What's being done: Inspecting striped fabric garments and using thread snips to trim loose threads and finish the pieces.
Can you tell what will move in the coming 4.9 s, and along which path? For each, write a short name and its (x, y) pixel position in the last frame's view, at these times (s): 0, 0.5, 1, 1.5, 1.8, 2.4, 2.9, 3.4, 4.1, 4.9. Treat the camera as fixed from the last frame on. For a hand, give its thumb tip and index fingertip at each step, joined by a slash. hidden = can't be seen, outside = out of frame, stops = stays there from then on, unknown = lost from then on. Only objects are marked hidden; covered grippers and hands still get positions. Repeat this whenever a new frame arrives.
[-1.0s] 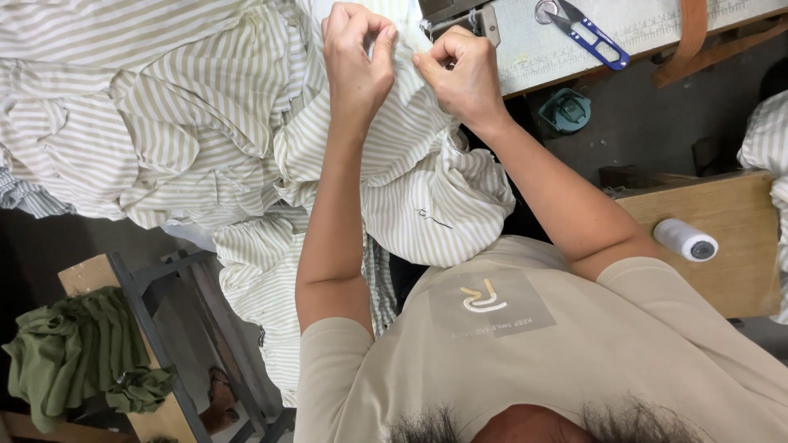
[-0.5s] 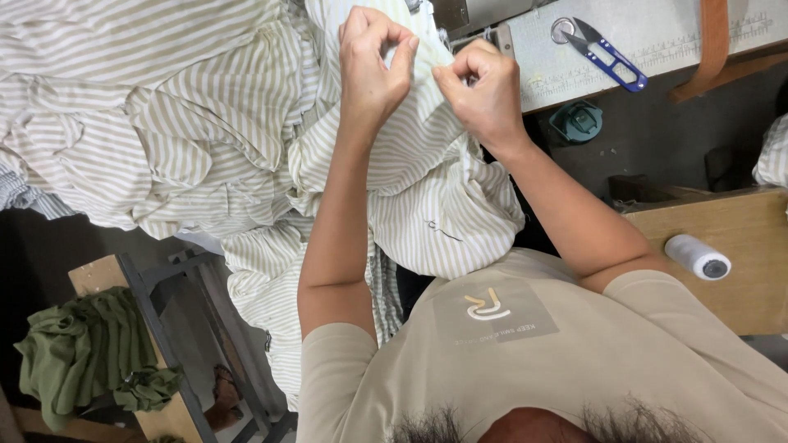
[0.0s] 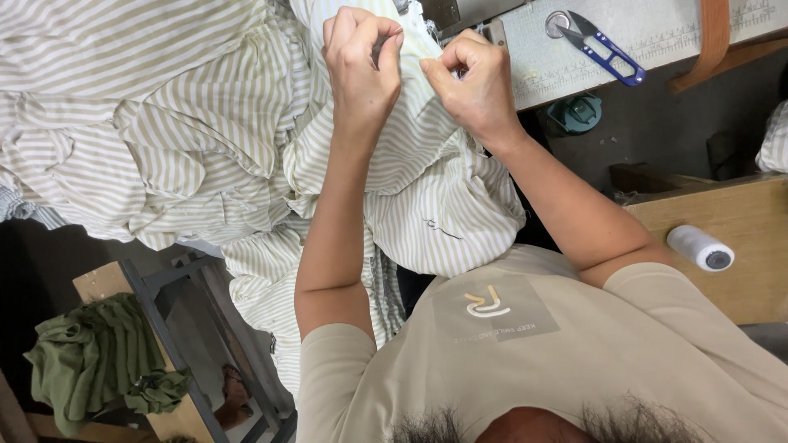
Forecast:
beige and white striped garment: (416, 148) (419, 152) (418, 154) (418, 152) (420, 151) (421, 153) (423, 152) (423, 154) (415, 151) (380, 143)
left hand: (395, 37)/(397, 40) (384, 58)/(405, 38) (406, 63)/(408, 26) (403, 58)/(407, 16) (413, 55)/(408, 17) (399, 55)/(408, 17) (405, 50)/(409, 15) (400, 54)/(409, 22) (395, 44)/(401, 35) (249, 102)/(240, 85)
right hand: (426, 61)/(444, 82) (424, 66)/(443, 82) (429, 65)/(443, 65) (425, 59)/(432, 69) (431, 53)/(437, 63) (429, 49)/(436, 49) (429, 46)/(438, 44) (428, 48)/(439, 41) (421, 48)/(431, 40) (431, 102)/(448, 115)

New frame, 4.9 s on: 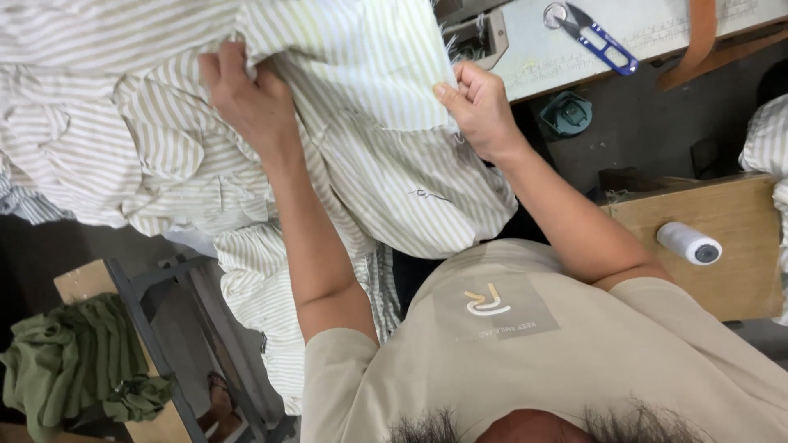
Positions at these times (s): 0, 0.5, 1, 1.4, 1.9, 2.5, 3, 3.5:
beige and white striped garment: (384, 126) (387, 131) (405, 141) (406, 136) (415, 152) (409, 154) (406, 159) (417, 148)
left hand: (255, 80)/(246, 61) (289, 137)/(271, 124) unknown
right hand: (436, 86)/(452, 99) (437, 120)/(462, 130) (456, 179)/(473, 186) (467, 175)/(471, 163) (428, 201)/(428, 184) (502, 193)/(514, 182) (405, 192)/(413, 202) (409, 183)/(413, 191)

